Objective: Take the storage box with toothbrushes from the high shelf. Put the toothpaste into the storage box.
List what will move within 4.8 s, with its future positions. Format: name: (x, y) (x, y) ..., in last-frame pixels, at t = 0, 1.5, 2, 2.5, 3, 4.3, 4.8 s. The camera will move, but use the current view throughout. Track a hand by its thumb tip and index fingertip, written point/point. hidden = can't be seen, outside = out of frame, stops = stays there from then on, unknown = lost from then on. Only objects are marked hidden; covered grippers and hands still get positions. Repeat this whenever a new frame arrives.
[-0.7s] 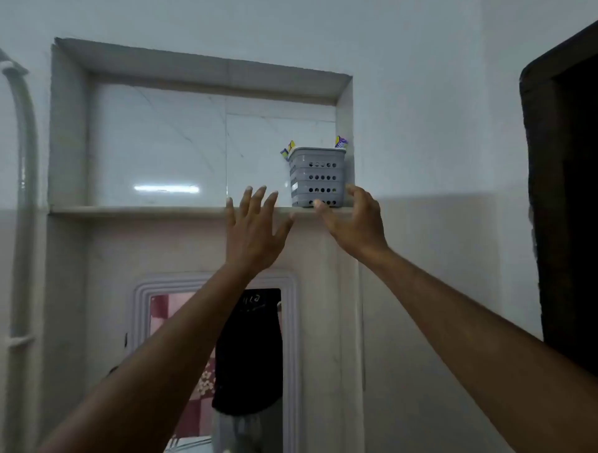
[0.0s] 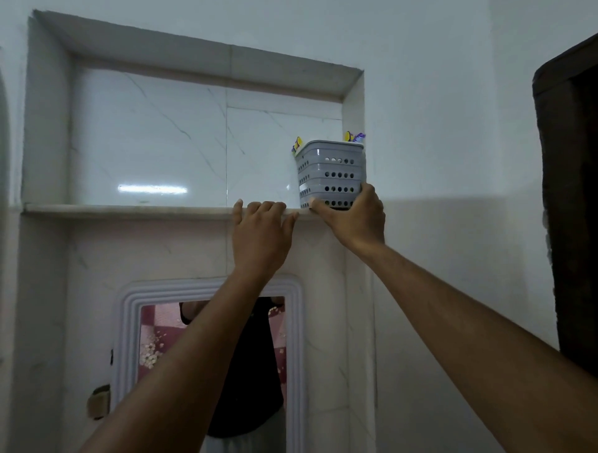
grey perforated toothbrush storage box: (331, 175) outside outside outside outside outside outside
left hand: (293, 214)/(281, 211) outside outside outside outside outside outside
right hand: (308, 198)/(352, 188) outside outside outside outside outside outside

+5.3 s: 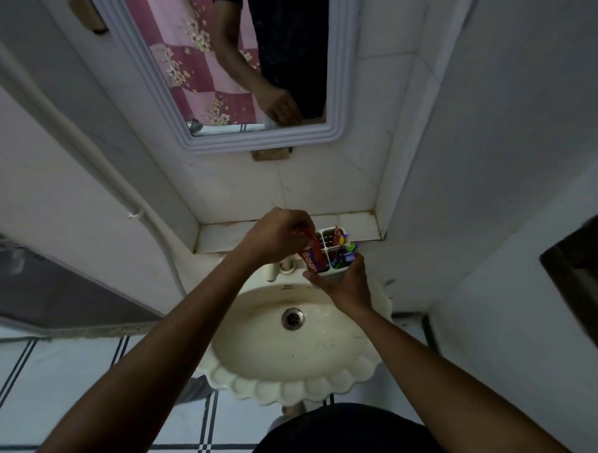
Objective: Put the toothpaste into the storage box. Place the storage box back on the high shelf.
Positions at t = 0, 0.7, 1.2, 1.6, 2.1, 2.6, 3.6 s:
grey perforated toothbrush storage box: (330, 255) (330, 256) (327, 252) (344, 209) (461, 3) hidden hidden
red toothpaste tube with red cap: (312, 250) (318, 256) (316, 248) (330, 186) outside hidden hidden
blue and red toothpaste tube with white cap: (337, 236) (337, 236) (335, 232) (356, 171) outside hidden hidden
left hand: (305, 241)/(310, 232) (308, 239)/(307, 241) (288, 227)/(283, 215) (284, 188)/(272, 167) outside unknown
right hand: (303, 273)/(343, 252) (302, 276)/(352, 249) (301, 266)/(351, 243) (314, 213)/(372, 185) outside unknown

